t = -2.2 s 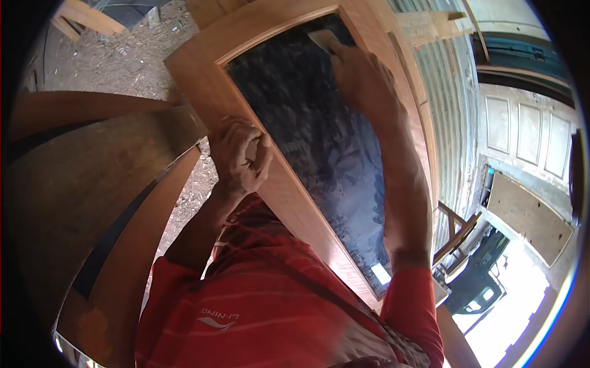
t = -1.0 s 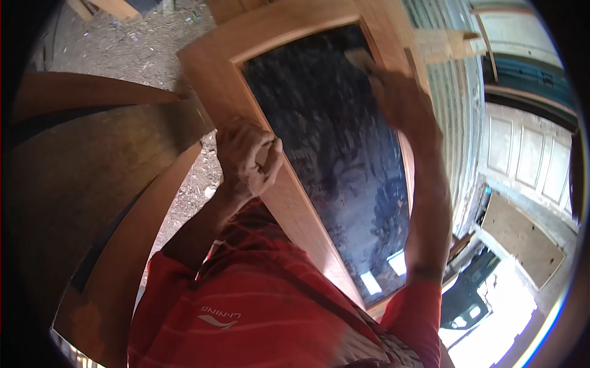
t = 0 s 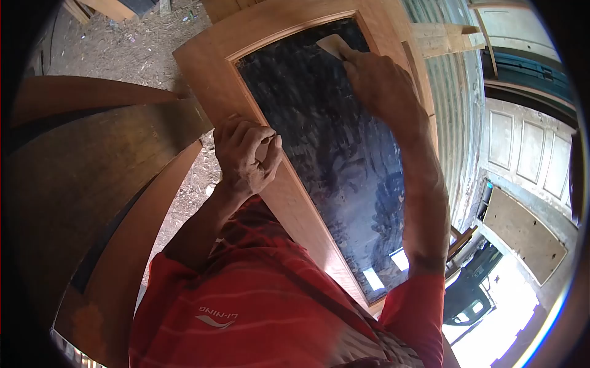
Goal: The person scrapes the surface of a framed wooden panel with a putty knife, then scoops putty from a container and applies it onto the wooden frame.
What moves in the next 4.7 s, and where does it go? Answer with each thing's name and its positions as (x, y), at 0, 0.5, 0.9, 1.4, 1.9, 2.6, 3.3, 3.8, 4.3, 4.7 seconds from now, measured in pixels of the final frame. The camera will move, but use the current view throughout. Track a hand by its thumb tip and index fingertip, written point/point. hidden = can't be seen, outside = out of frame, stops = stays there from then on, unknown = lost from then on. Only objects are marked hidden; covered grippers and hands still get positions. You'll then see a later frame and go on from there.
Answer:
metal putty knife with wooden handle: (338, 49) (333, 47) (338, 51) (333, 38) (348, 65) (353, 100) (352, 140) (398, 212) (399, 225) (402, 218)
left hand: (278, 140)/(274, 138) (276, 138)/(271, 136) (276, 138)/(272, 136) (278, 138)/(273, 135) (275, 135)/(270, 132) (275, 138)/(271, 137) (275, 135)/(269, 134) (287, 131)/(279, 128) (281, 123)/(272, 119) (391, 116)/(399, 98)
right hand: (356, 69)/(347, 55) (343, 70)/(338, 51) (346, 66)/(343, 49) (341, 55)/(339, 40) (360, 74)/(359, 61) (364, 112)/(358, 94) (362, 162)/(361, 141) (398, 229)/(401, 216) (396, 241)/(400, 230) (397, 234)/(398, 226)

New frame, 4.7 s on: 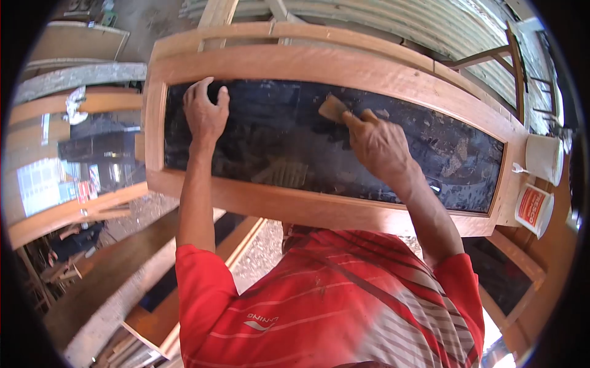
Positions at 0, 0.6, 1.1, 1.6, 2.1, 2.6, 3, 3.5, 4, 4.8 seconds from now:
metal putty knife with wooden handle: (338, 113) (341, 126) (320, 117) (313, 115) (326, 110) (322, 102) (320, 115) (324, 112) (325, 110) (344, 112)
left hand: (223, 88)/(210, 78) (237, 34)/(227, 50) (238, 34)/(226, 49) (236, 33)/(229, 41) (237, 33)/(230, 41) (236, 33)/(229, 39) stops
right hand: (356, 130)/(351, 122) (347, 151)/(347, 133) (322, 138)/(324, 130) (313, 138)/(319, 129) (327, 129)/(333, 128) (324, 125)/(327, 125) (324, 131)/(328, 134) (328, 129)/(332, 124) (329, 124)/(335, 124) (346, 129)/(349, 125)

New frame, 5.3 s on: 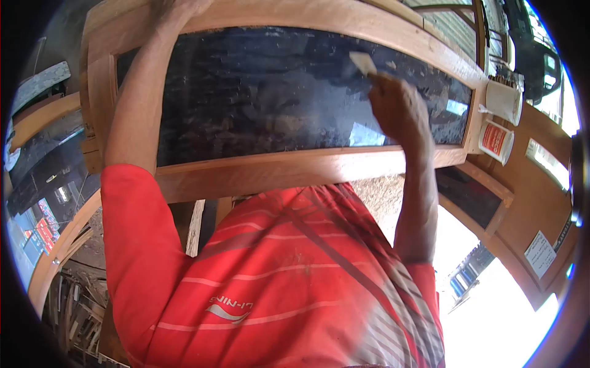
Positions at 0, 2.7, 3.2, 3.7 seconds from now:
metal putty knife with wooden handle: (367, 67) hidden hidden (342, 57)

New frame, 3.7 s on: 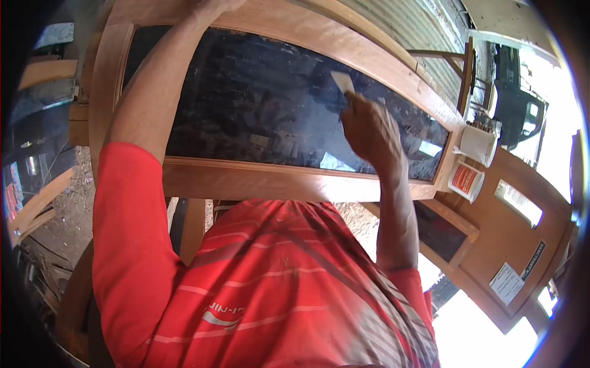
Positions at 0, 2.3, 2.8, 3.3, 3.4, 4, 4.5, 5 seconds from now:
metal putty knife with wooden handle: (346, 86) hidden hidden (317, 103) (317, 105) (311, 132) (289, 151) (290, 148)

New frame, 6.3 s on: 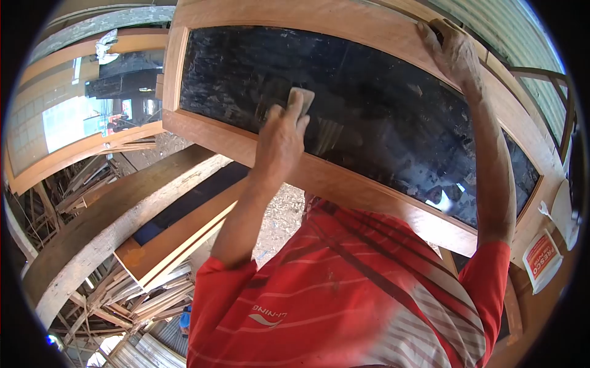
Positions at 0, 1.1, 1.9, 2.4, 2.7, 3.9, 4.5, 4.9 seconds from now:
metal putty knife with wooden handle: (298, 103) (274, 51) (273, 42) (256, 37) (257, 41) (238, 35) (265, 41) (269, 44)
left hand: (304, 120)/(298, 94) (274, 61)/(274, 48) (272, 53)/(274, 39) (255, 47)/(258, 33) (258, 47)/(258, 35) (243, 43)/(242, 32) (267, 48)/(268, 32) (268, 53)/(272, 37)

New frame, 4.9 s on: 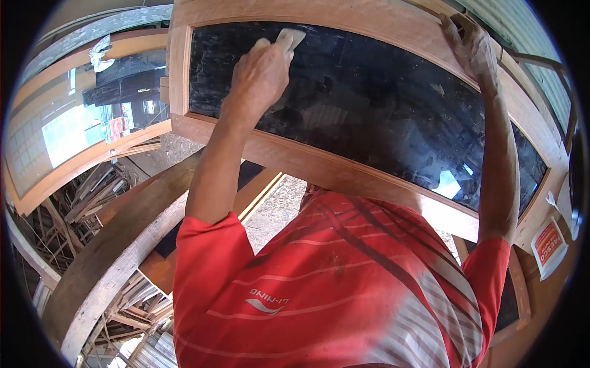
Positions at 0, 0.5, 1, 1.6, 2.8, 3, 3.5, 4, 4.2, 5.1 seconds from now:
metal putty knife with wooden handle: (288, 42) (289, 30) (287, 39) (284, 52) (302, 41) (302, 36) (297, 36) (295, 36) (291, 50) (295, 43)
left hand: (288, 52)/(290, 34) (301, 46)/(300, 43) (311, 28)/(314, 30) (284, 66)/(281, 66) (300, 52)/(298, 44) (300, 54)/(298, 42) (296, 50)/(295, 38) (292, 48)/(289, 38) (286, 61)/(285, 51) (292, 53)/(289, 46)

